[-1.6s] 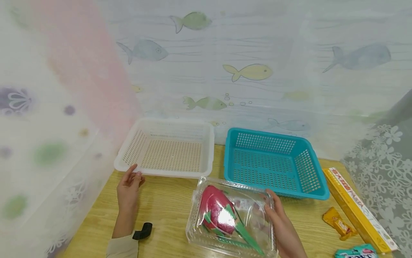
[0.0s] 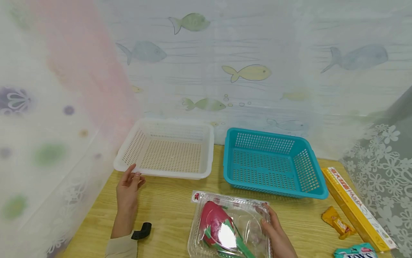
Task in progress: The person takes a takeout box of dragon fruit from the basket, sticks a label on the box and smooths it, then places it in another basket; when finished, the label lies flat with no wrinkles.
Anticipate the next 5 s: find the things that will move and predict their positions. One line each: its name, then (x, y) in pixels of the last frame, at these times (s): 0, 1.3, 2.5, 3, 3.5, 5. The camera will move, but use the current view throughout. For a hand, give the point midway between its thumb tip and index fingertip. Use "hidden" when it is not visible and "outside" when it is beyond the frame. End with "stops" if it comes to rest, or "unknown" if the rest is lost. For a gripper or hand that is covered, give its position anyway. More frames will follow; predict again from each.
clear takeout box with dragon fruit: (230, 229) (227, 234) (226, 235) stops
right hand: (260, 209) (255, 212) (253, 214) stops

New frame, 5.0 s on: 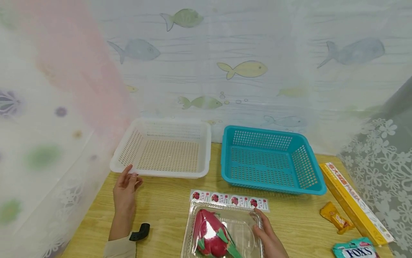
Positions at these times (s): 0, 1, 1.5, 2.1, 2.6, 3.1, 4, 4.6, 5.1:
left hand: (132, 169) (132, 169) (133, 169) (130, 175) (158, 187) (175, 192) (187, 191) (191, 192) (191, 194)
right hand: (252, 215) (251, 214) (251, 214) (266, 211) (273, 210) (270, 207) (267, 206) stops

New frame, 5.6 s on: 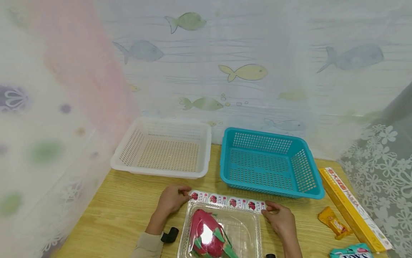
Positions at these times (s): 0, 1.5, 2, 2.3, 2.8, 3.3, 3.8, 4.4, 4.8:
strip of dragon fruit labels: (227, 201) (227, 201) (225, 200) (225, 200) (226, 199) (226, 197) (225, 196) (223, 200) (218, 204)
single dragon fruit label: (198, 196) (198, 197) (196, 195) (196, 195) (195, 194) (195, 194) (191, 190) (188, 187) (185, 185)
left hand: (190, 194) (189, 194) (187, 192) (186, 191) (186, 192) (185, 192) (181, 186) (178, 182) (176, 178)
right hand: (262, 207) (261, 208) (260, 207) (260, 208) (263, 206) (265, 202) (267, 202) (267, 216) (261, 230)

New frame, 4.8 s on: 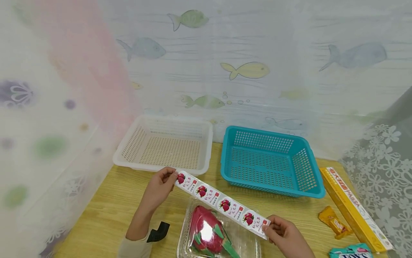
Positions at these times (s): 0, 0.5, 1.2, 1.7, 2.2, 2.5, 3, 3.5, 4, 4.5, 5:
strip of dragon fruit labels: (218, 201) (214, 202) (214, 206) (216, 209) (219, 225) (222, 231) (223, 240) (224, 239) (221, 234) (220, 227) (213, 222)
single dragon fruit label: (186, 181) (190, 173) (196, 174) (200, 175) (207, 184) (213, 188) (220, 193) (224, 193) (227, 187) (227, 182) (225, 178)
left hand: (177, 175) (184, 164) (192, 164) (196, 166) (204, 174) (211, 177) (222, 183) (224, 183) (218, 198) (218, 202) (219, 198)
right hand: (260, 228) (249, 243) (244, 237) (242, 214) (234, 197) (230, 194) (228, 191) (229, 191) (231, 187) (232, 182) (230, 180)

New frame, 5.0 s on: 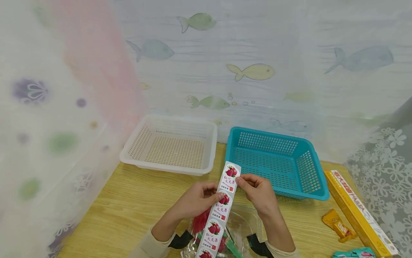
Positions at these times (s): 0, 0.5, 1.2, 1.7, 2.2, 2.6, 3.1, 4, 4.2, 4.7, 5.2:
left hand: (223, 197) (223, 194) (223, 188) (223, 187) (224, 188) (224, 190) (225, 190) (224, 196) (224, 195) (221, 196) (220, 196)
right hand: (234, 180) (233, 179) (234, 183) (228, 188) (227, 186) (228, 185) (228, 186) (227, 188) (227, 188) (229, 186) (229, 184)

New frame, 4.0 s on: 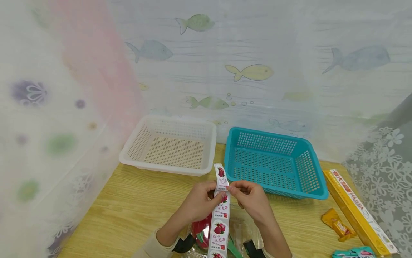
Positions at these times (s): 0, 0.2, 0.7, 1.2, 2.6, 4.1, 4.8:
strip of dragon fruit labels: (220, 221) (220, 221) (219, 219) (218, 217) (215, 219) (164, 224) (165, 224)
single dragon fruit label: (221, 178) (223, 178) (223, 177) (224, 179) (225, 179) (236, 181) (238, 181)
left hand: (223, 196) (224, 195) (221, 195) (220, 196) (217, 195) (166, 200) (164, 201)
right hand: (226, 188) (227, 188) (228, 186) (228, 184) (227, 187) (238, 189) (237, 191)

